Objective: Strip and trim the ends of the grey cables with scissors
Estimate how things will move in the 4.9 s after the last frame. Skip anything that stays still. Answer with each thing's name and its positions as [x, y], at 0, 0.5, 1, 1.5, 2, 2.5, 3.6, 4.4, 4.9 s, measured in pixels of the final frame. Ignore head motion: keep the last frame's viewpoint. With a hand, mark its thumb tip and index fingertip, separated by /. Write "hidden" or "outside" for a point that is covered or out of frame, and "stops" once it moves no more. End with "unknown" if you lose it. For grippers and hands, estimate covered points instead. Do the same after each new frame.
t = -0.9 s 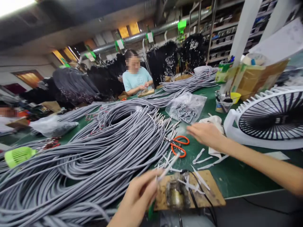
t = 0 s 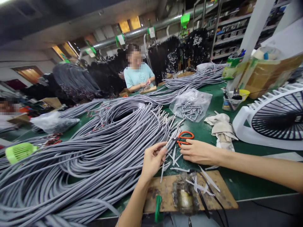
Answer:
grey cable with white stripped end: [168, 145] [164, 147] [170, 149] [172, 150] [172, 153] [172, 152] [168, 149] stops
thin dark metal pick: hidden hidden [185, 141] [184, 142] [193, 138] [191, 141] hidden hidden hidden
left hand: [167, 148]/[168, 144] [164, 148]/[162, 139] [169, 154]/[170, 150] [170, 155]/[172, 151] [171, 155]/[175, 155] [173, 158]/[175, 154] [168, 154]/[169, 148] [169, 154]/[169, 151] [168, 153]/[168, 151]
right hand: [186, 158]/[186, 157] [185, 148]/[185, 152] [173, 140]/[174, 144] [171, 143]/[174, 148] [181, 137]/[181, 141] [177, 143]/[178, 146] [173, 152]/[173, 158] [173, 154]/[173, 157] [174, 153]/[174, 156]

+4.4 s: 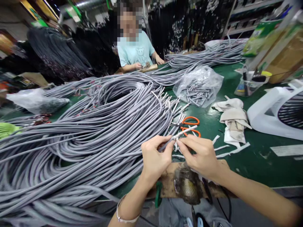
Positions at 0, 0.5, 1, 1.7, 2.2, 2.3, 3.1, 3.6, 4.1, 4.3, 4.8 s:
right hand: [180, 142]/[178, 145] [181, 141]/[180, 143] [181, 141]/[181, 146] [183, 148]/[180, 150] [182, 140]/[181, 142] [182, 140]/[181, 144] [181, 141]/[180, 145] [183, 140]/[181, 141] [181, 144]/[179, 148] [180, 140]/[179, 146] [185, 141]/[182, 143]

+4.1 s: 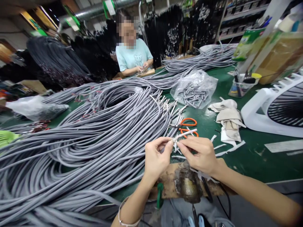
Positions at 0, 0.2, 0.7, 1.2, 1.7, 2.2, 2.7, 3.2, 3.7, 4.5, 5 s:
thin dark metal pick: hidden hidden hidden hidden [196, 144] [198, 132] hidden hidden hidden hidden hidden
left hand: [174, 141]/[177, 139] [173, 141]/[176, 136] [173, 142]/[175, 136] [175, 144]/[178, 137] [173, 138]/[175, 140] [176, 143]/[177, 140] [173, 143]/[174, 138] [174, 143]/[176, 137] [174, 144]/[176, 139] [173, 144]/[175, 140] [176, 143]/[180, 148]
right hand: [179, 144]/[178, 148] [179, 141]/[178, 146] [183, 141]/[181, 143] [181, 145]/[179, 146] [184, 140]/[183, 142] [187, 129]/[186, 136] [183, 140]/[182, 141] [179, 139]/[180, 148] [181, 144]/[180, 148] [180, 146]/[180, 149] [181, 134]/[181, 139]

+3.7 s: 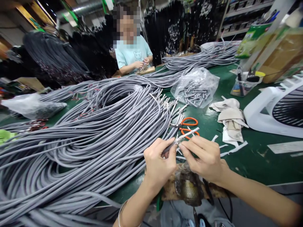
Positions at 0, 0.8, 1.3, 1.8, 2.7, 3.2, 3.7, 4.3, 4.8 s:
grey cable with white stripped end: [176, 141] [176, 142] [179, 141] [178, 142] [173, 136] [174, 139] [177, 142] [165, 131] [172, 136]
thin dark metal pick: hidden hidden hidden hidden [178, 169] hidden hidden [186, 164] [200, 139]
left hand: [174, 145]/[177, 140] [174, 145]/[176, 141] [177, 144]/[181, 149] [177, 143]/[181, 147] [173, 141]/[175, 139] [174, 143]/[176, 141] [176, 144]/[179, 141] [163, 133]/[164, 131] [173, 140]/[173, 136]
right hand: [182, 146]/[181, 149] [181, 147]/[181, 150] [183, 135]/[183, 140] [193, 130]/[190, 129] [179, 153]/[178, 156] [184, 141]/[182, 144] [182, 147]/[181, 151] [175, 167]/[178, 166] [186, 134]/[185, 138]

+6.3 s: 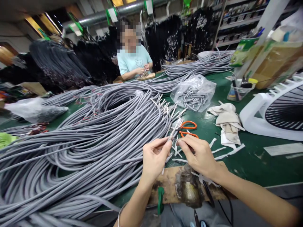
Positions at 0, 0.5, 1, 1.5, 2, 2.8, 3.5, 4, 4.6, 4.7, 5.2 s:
grey cable with white stripped end: [170, 138] [172, 139] [175, 140] [177, 143] [173, 140] [176, 141] [170, 137] [173, 140] [172, 140] [170, 137] [173, 140]
left hand: [174, 142]/[175, 139] [175, 143]/[176, 140] [176, 145]/[177, 139] [175, 146]/[178, 140] [173, 143]/[176, 143] [177, 146]/[180, 144] [170, 142]/[172, 138] [172, 145]/[176, 139] stops
right hand: [180, 143]/[177, 147] [182, 143]/[179, 146] [181, 142]/[180, 148] [181, 149]/[178, 151] [182, 143]/[181, 147] [181, 144]/[180, 150] [180, 139]/[179, 141] [179, 142]/[179, 145] [177, 147]/[173, 149] [179, 144]/[177, 147] [182, 144]/[180, 145]

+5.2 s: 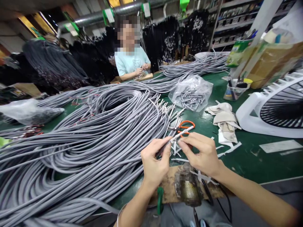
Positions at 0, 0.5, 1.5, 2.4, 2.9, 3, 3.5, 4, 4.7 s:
grey cable with white stripped end: [172, 140] [176, 140] [175, 143] [175, 139] [170, 138] [168, 137] [174, 138] [164, 136] [172, 141]
thin dark metal pick: hidden [193, 145] hidden [194, 137] [193, 157] [191, 153] [185, 141] [191, 176] [188, 148]
left hand: [171, 145]/[173, 138] [173, 146]/[176, 140] [174, 145]/[177, 141] [175, 146]/[175, 140] [170, 140]/[173, 140] [169, 140]/[171, 140] [176, 144]/[172, 139] [164, 137]/[170, 140] [171, 141]/[172, 152]
right hand: [181, 143]/[178, 145] [181, 141]/[179, 146] [179, 147]/[178, 150] [179, 140]/[178, 141] [178, 158]/[180, 162] [178, 149]/[182, 151] [178, 140]/[175, 141] [186, 170]/[182, 174] [178, 142]/[179, 151]

